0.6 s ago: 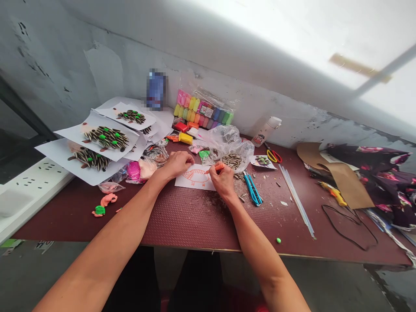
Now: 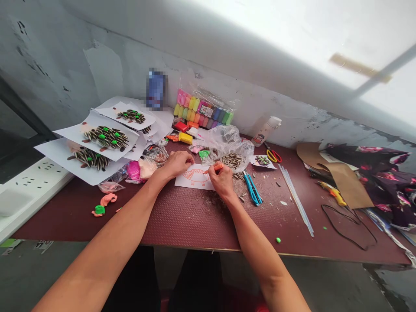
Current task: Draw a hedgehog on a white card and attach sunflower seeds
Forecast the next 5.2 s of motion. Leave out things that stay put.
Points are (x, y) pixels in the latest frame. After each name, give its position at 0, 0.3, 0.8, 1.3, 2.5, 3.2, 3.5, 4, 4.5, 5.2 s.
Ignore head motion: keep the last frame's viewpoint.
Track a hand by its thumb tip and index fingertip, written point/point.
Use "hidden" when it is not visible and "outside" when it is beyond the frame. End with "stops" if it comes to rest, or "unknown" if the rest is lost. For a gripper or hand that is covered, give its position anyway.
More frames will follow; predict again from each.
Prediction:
orange marker: (214, 169) (214, 169) (215, 169) (218, 167) (207, 171) (207, 171) (207, 171) (209, 171) (206, 172) (206, 172)
right hand: (211, 166)/(213, 174) (212, 166)/(214, 175) (212, 166)/(213, 174) (215, 166)/(213, 174) (203, 168)/(201, 175) (202, 168)/(202, 176) (202, 168)/(201, 176) (205, 168)/(205, 176) (201, 169)/(201, 178) (201, 169)/(202, 179)

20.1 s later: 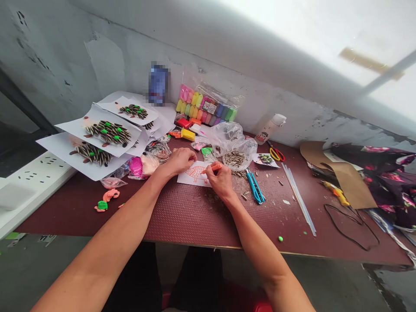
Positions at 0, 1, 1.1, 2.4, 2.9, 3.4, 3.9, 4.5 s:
orange marker: (212, 169) (214, 168) (216, 167) (223, 166) (217, 169) stops
right hand: (208, 166)/(207, 175) (211, 165)/(213, 174) (212, 164)/(214, 173) (221, 163)/(219, 171) (215, 166)/(211, 174) (212, 166)/(214, 176) stops

